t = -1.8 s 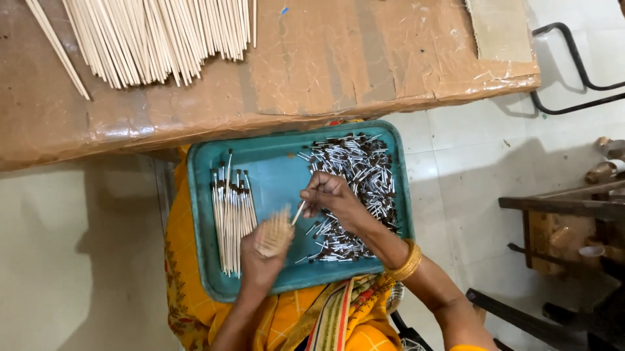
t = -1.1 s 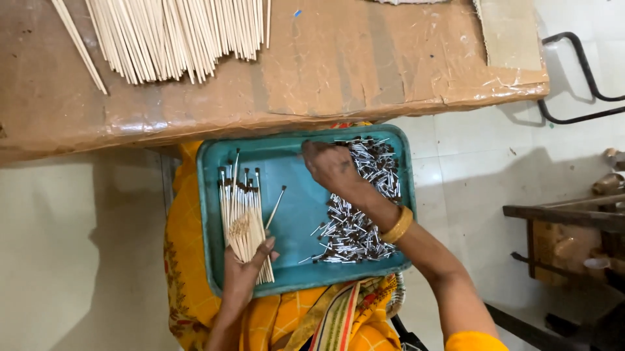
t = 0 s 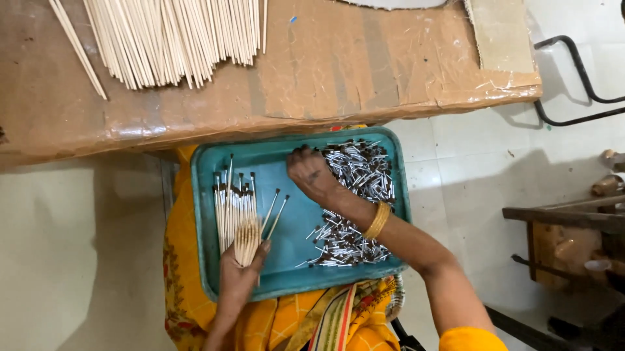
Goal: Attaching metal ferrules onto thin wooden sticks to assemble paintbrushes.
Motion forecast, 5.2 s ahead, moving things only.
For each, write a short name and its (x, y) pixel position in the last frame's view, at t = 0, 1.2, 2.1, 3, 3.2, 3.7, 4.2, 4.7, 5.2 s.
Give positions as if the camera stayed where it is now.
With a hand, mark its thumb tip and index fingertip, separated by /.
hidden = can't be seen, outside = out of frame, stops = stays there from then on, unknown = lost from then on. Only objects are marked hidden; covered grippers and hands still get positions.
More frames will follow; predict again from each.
bundle of wooden sticks: (247, 241) (247, 240) (261, 234) (244, 244) (245, 243) (259, 239) (261, 236) (261, 239) (264, 240)
thin wooden paintbrush: hidden hidden hidden hidden hidden (286, 230) (294, 219) (295, 219) (271, 204)
left hand: (268, 244)/(262, 235) (269, 246)/(267, 241) (288, 235)/(286, 229) (266, 243)/(262, 238) (268, 243)/(266, 243) (279, 237)/(280, 230) (288, 238)/(287, 233) (289, 240)/(287, 232) (267, 248)/(265, 224)
right hand: (304, 166)/(302, 160) (317, 162)/(314, 153) (305, 195)/(305, 197) (291, 168)/(300, 168) (295, 172)/(294, 166) (308, 189)/(309, 191) (304, 195)/(306, 198) (300, 199)/(307, 200) (391, 179)/(412, 157)

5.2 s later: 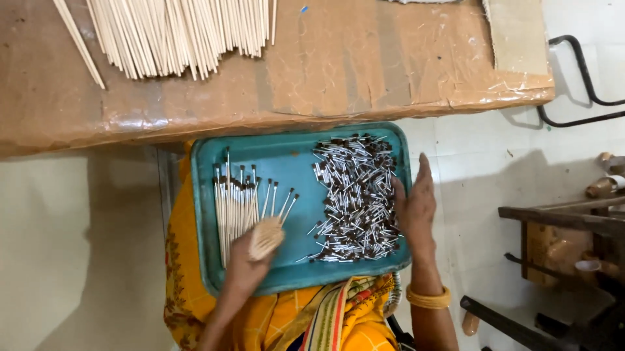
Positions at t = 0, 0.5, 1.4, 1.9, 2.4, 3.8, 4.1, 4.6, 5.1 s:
bundle of wooden sticks: (266, 238) (260, 228) (243, 231) (244, 235) (285, 250) (273, 250) (241, 242) (254, 233) (265, 243)
thin wooden paintbrush: hidden hidden hidden (275, 228) (293, 220) (261, 208) (261, 208) hidden hidden
thin wooden paintbrush: hidden hidden hidden hidden hidden hidden hidden (284, 229) (286, 213)
left hand: (268, 247)/(267, 222) (265, 236)/(261, 216) (262, 234)/(261, 228) (267, 233)/(270, 227) (281, 252)/(278, 233) (268, 260)/(267, 239) (258, 248)/(256, 242) (279, 234)/(281, 227) (269, 249)/(268, 237)
right hand: (396, 181)/(419, 159) (407, 183)/(413, 168) (322, 172)/(322, 167) (305, 181)/(304, 186) (301, 201)/(304, 205) (293, 207)/(299, 209) (310, 180)/(306, 172) (310, 186)/(311, 192) (300, 189)/(302, 188)

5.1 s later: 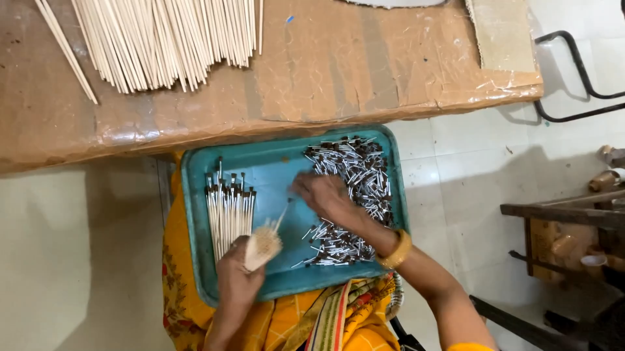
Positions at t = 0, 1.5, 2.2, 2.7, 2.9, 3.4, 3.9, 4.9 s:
bundle of wooden sticks: (262, 247) (257, 233) (252, 237) (254, 235) (258, 235) (254, 246) (249, 232) (240, 249)
thin wooden paintbrush: hidden hidden hidden hidden hidden hidden (282, 216) (269, 220)
left hand: (266, 252)/(264, 241) (283, 236)/(279, 229) (253, 247)/(247, 234) (278, 235)/(282, 228) (281, 238)/(283, 230) (268, 251)/(261, 237) (273, 233)/(275, 225) (252, 258)/(251, 242)
right hand: (295, 192)/(297, 192) (303, 197)/(304, 201) (314, 164)/(310, 156) (309, 185)/(309, 189) (306, 196)/(307, 197) (296, 168)/(299, 164) (301, 181)/(299, 183) (302, 174)/(298, 162)

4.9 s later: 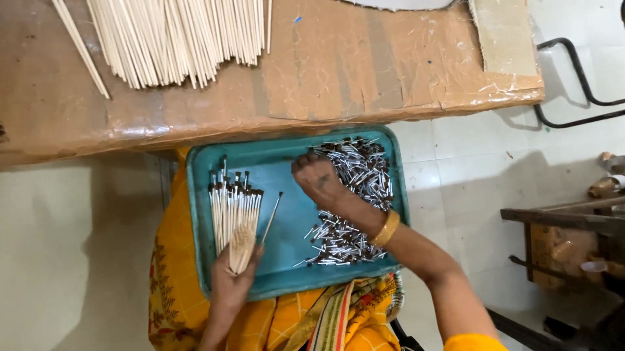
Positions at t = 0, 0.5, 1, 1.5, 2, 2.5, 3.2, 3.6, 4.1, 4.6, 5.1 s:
bundle of wooden sticks: (241, 249) (247, 230) (286, 250) (240, 238) (253, 234) (245, 247) (254, 232) (276, 245) (245, 236) (254, 234) (244, 246)
thin wooden paintbrush: hidden (277, 227) (292, 220) (264, 217) hidden hidden hidden hidden hidden hidden hidden
thin wooden paintbrush: hidden hidden hidden hidden (288, 219) (269, 218) hidden hidden hidden hidden hidden
thin wooden paintbrush: hidden hidden hidden hidden hidden hidden hidden hidden (273, 215) (294, 213) (287, 209)
left hand: (254, 258)/(252, 242) (271, 230)/(273, 225) (286, 250)/(281, 234) (262, 240)/(256, 232) (278, 237)/(280, 231) (260, 254)/(257, 244) (275, 232)/(276, 224) (277, 249)/(275, 237) (264, 237)/(265, 234) (280, 237)/(280, 231) (263, 249)/(261, 245)
right hand: (304, 176)/(299, 164) (301, 180)/(300, 182) (298, 201)/(301, 206) (288, 177)/(289, 172) (300, 196)/(301, 199) (308, 179)/(304, 167) (307, 184)/(305, 190) (292, 202)/(294, 206) (297, 177)/(297, 179) (301, 195)/(300, 199) (311, 165)/(307, 157)

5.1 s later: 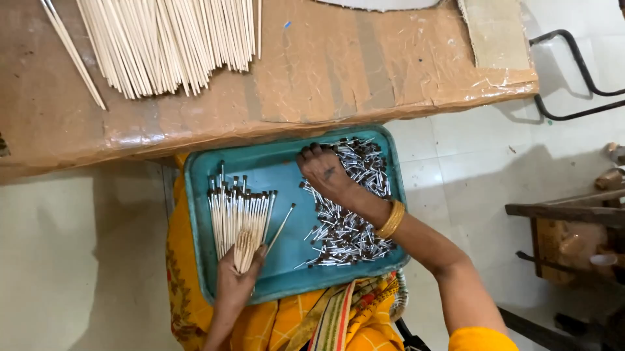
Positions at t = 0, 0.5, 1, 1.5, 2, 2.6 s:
bundle of wooden sticks: (245, 250) (256, 233) (260, 235) (265, 249) (243, 234) (252, 242)
thin wooden paintbrush: hidden (283, 226) (290, 226) (275, 210) hidden hidden
left hand: (264, 252)/(261, 248) (277, 232)/(279, 224) (284, 235)/(285, 227) (262, 261)/(257, 240) (262, 239)/(259, 230) (273, 241)/(275, 233)
right hand: (308, 166)/(304, 158) (305, 185)/(303, 188) (310, 188)/(311, 195) (277, 185)/(280, 180) (285, 183)/(285, 175) (299, 202)/(302, 203)

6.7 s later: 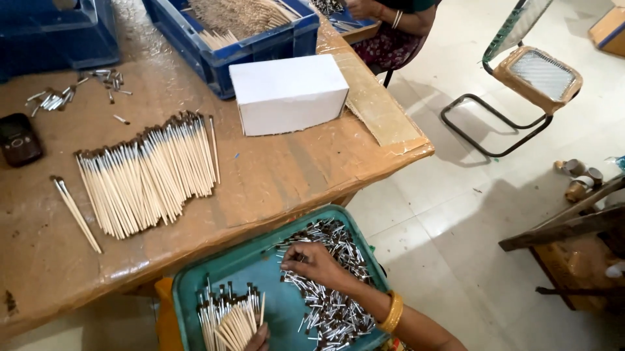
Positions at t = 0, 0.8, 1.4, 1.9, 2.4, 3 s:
bundle of wooden sticks: (237, 330) (249, 334) (239, 346) (240, 338) (268, 334) (240, 344)
thin wooden paintbrush: (262, 310) (262, 306) (243, 300) stops
thin wooden paintbrush: hidden hidden hidden (265, 314) (274, 303) (269, 301)
left hand: (263, 330)/(257, 317) (267, 326)/(272, 317) (254, 341)/(252, 335) (259, 327)/(261, 317) (268, 340)/(264, 318) (256, 339)/(258, 331)
right hand: (284, 266)/(286, 267) (283, 268)/(284, 273) (267, 265)/(263, 255) (274, 269)/(274, 274) (274, 283)/(277, 287) (275, 253)/(272, 246)

